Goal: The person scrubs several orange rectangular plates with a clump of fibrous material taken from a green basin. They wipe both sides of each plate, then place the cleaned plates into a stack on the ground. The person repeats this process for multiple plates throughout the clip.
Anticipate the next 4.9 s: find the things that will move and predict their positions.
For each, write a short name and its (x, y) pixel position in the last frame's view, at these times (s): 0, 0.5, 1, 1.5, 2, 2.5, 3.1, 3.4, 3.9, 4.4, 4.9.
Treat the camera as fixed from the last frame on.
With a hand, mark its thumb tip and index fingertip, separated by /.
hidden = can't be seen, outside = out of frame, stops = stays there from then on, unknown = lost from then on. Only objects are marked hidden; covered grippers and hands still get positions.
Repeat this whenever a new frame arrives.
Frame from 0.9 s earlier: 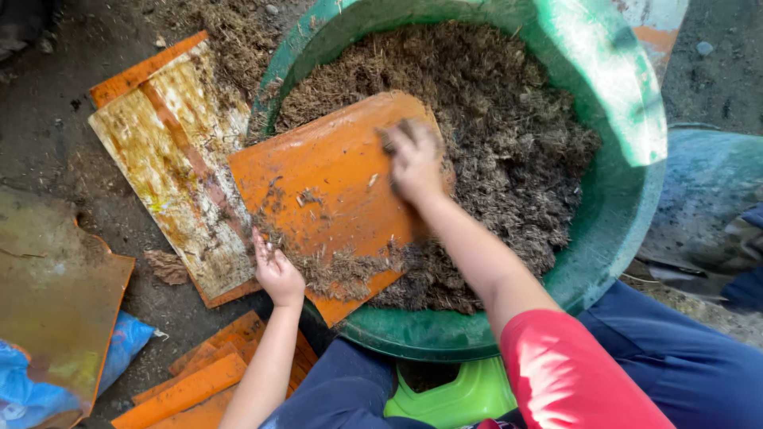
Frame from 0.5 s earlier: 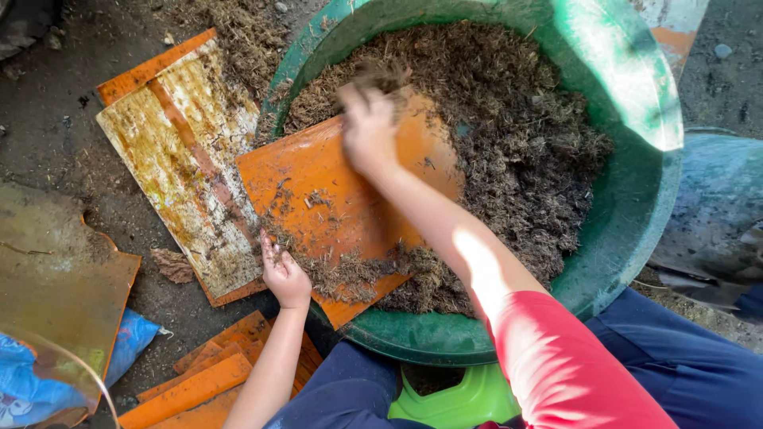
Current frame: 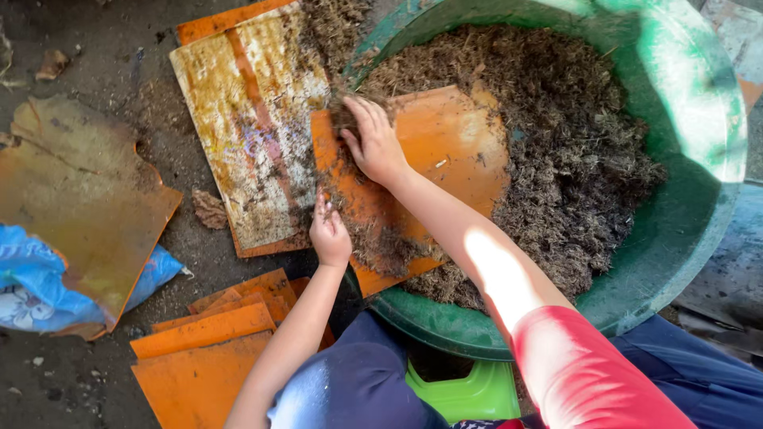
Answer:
orange rectangular plate: (408, 181) (413, 174) (405, 172) (400, 178) (394, 177) (400, 178) (401, 177) (396, 179) (388, 182) (400, 178) (411, 174)
clump of brown fibrous material: (353, 117) (386, 170) (381, 247) (487, 203) (441, 162) hidden hidden hidden hidden (544, 162) (567, 179)
right hand: (347, 131)/(350, 99) (386, 182)/(372, 170) (372, 246)/(366, 232) (467, 197)/(469, 182) (423, 173)/(422, 153) (504, 207)/(520, 183) (465, 215)/(485, 195) (493, 156)/(521, 141) (447, 85)/(451, 62) (531, 156)/(543, 133) (550, 214)/(568, 184)

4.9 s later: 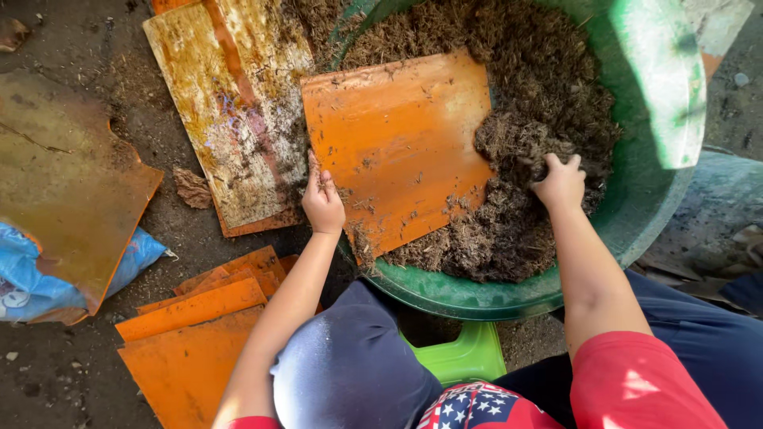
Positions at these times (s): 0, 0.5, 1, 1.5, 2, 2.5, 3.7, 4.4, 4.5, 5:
orange rectangular plate: (396, 148) (399, 148) (393, 144) (390, 145) (380, 156) (378, 156) (396, 146) (387, 149) stops
clump of brown fibrous material: (544, 153) (393, 134) (412, 148) (416, 165) (456, 106) (499, 112) (372, 108) (505, 148) (501, 162) (390, 191)
left hand: (327, 174)/(311, 153) (330, 173)/(309, 149) (327, 176)/(308, 151) (324, 178)/(305, 155) (315, 188)/(297, 165) (311, 190)/(296, 166) (328, 177)/(310, 152) stops
right hand: (528, 186)/(545, 157) (386, 110)/(402, 82) (362, 223)/(356, 199) (371, 209)/(386, 178) (414, 112)/(413, 84) (475, 112)/(488, 90) (351, 123)/(375, 87) (473, 169)/(490, 153) (473, 178)/(490, 164) (367, 203)/(378, 173)

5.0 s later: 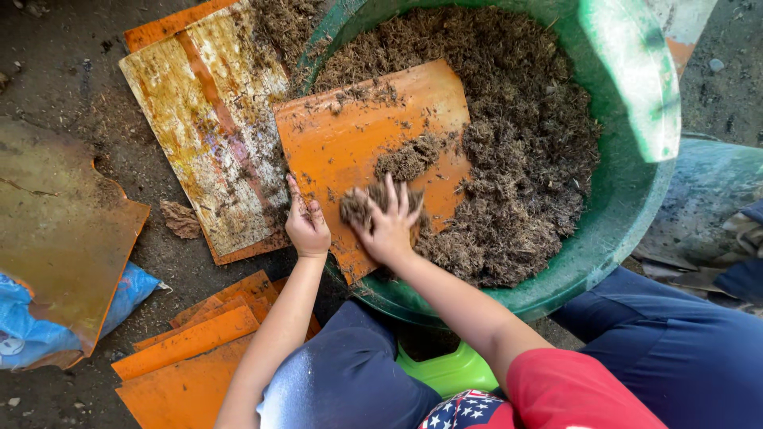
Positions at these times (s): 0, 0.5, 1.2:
clump of brown fibrous material: (377, 205) (375, 125) (484, 111)
right hand: (356, 219)/(364, 188) (335, 147)/(346, 115) (456, 118)/(465, 96)

